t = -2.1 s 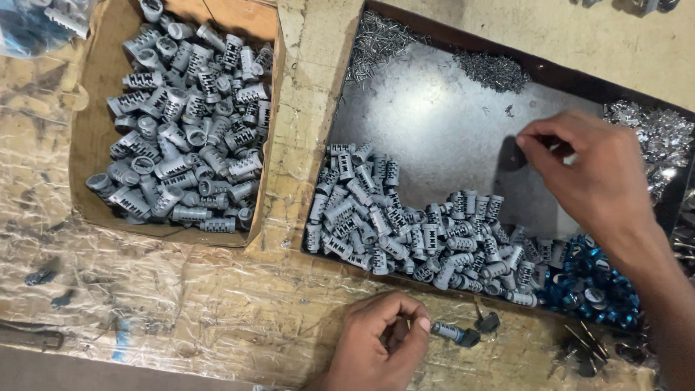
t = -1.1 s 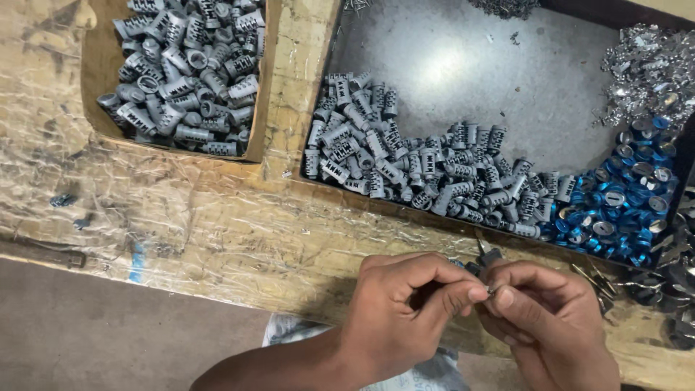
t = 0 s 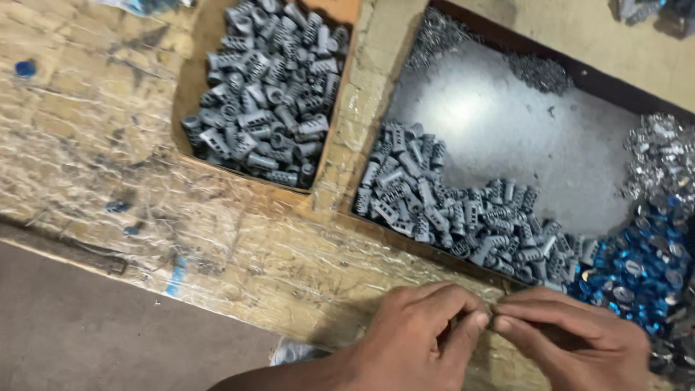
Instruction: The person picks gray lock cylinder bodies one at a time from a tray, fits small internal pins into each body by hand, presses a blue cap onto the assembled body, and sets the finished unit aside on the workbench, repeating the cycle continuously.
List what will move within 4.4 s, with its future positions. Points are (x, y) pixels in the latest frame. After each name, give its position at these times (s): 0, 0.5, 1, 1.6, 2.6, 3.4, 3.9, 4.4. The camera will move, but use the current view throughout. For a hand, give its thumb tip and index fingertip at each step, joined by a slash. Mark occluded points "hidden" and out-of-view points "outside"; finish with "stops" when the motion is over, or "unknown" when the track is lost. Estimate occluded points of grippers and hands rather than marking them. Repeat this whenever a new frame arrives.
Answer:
small silver shutter plate: (490, 315) hidden hidden hidden hidden (499, 358) (495, 368) (472, 344)
thin metal pin: hidden hidden hidden (500, 71) (521, 109) (499, 365) (496, 373) hidden
left hand: (476, 319)/(470, 320) (450, 306)/(442, 307) (464, 321)/(454, 320) (457, 309)/(453, 308) (439, 286)/(436, 293) (488, 346)/(496, 348) (482, 360)/(490, 362) (466, 344)/(470, 347)
right hand: (507, 312)/(506, 296) (479, 66)/(476, 54) (475, 78)/(478, 72) (495, 82)/(495, 91) (522, 120)/(516, 131) (500, 375)/(516, 382) (490, 369)/(509, 379) (487, 361)/(490, 345)

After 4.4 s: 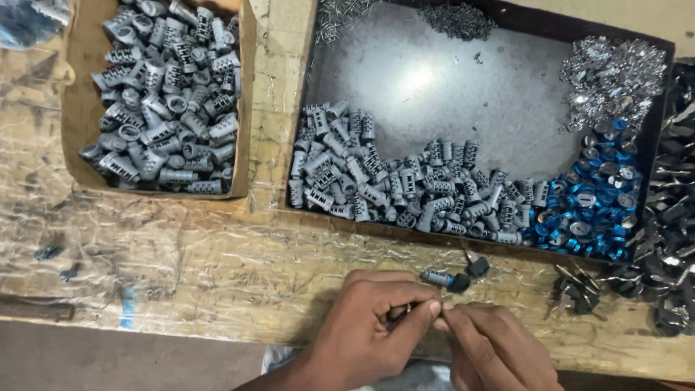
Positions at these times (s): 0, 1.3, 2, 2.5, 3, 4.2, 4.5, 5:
gray lock cylinder body: hidden (481, 328) (463, 326) (434, 317) (413, 294) (444, 353) (438, 360) (423, 318)
blue lock cap: hidden hidden hidden hidden hidden (453, 348) (444, 359) (430, 318)
small silver shutter plate: (441, 307) (471, 326) hidden hidden hidden hidden hidden hidden
left hand: (432, 310)/(438, 311) (458, 313)/(463, 333) (456, 322)/(445, 323) (441, 308)/(436, 306) (410, 288)/(407, 287) (443, 349)/(439, 339) (444, 362)/(440, 337) (443, 317)/(439, 301)
right hand: (461, 320)/(458, 305) (480, 326)/(489, 295) (464, 333)/(476, 318) (420, 329)/(436, 329) (586, 140)/(600, 138) (457, 354)/(474, 340) (438, 388)/(449, 353) (449, 328)/(459, 315)

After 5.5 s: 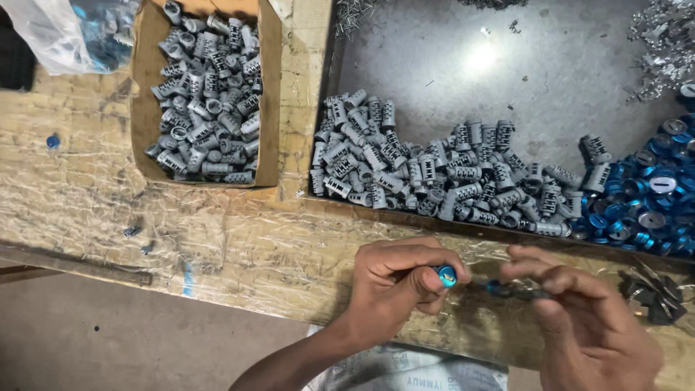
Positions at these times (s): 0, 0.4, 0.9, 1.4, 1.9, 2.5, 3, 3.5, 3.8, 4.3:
gray lock cylinder body: (442, 278) (431, 292) (456, 293) hidden hidden hidden hidden hidden hidden hidden
blue lock cap: (446, 276) (437, 290) (458, 291) hidden hidden hidden hidden hidden hidden hidden
small silver shutter plate: hidden hidden hidden hidden hidden (473, 315) (452, 273) (472, 273) (486, 273) (512, 294)
left hand: (436, 277)/(458, 274) (434, 294)/(445, 279) (446, 295)/(463, 278) (435, 265)/(448, 273) (454, 263)/(459, 279) (465, 308)/(477, 307) (444, 270)/(437, 272) (424, 267)/(422, 276) (471, 271)/(477, 274) (495, 291)/(494, 291)
right hand: (520, 294)/(527, 278) (490, 318)/(494, 305) (483, 299)/(479, 290) outside (629, 116)/(643, 114) (492, 315)/(492, 306) (571, 56)/(556, 40) (566, 83)/(564, 71) (546, 235)/(530, 231) (538, 296)/(522, 291)

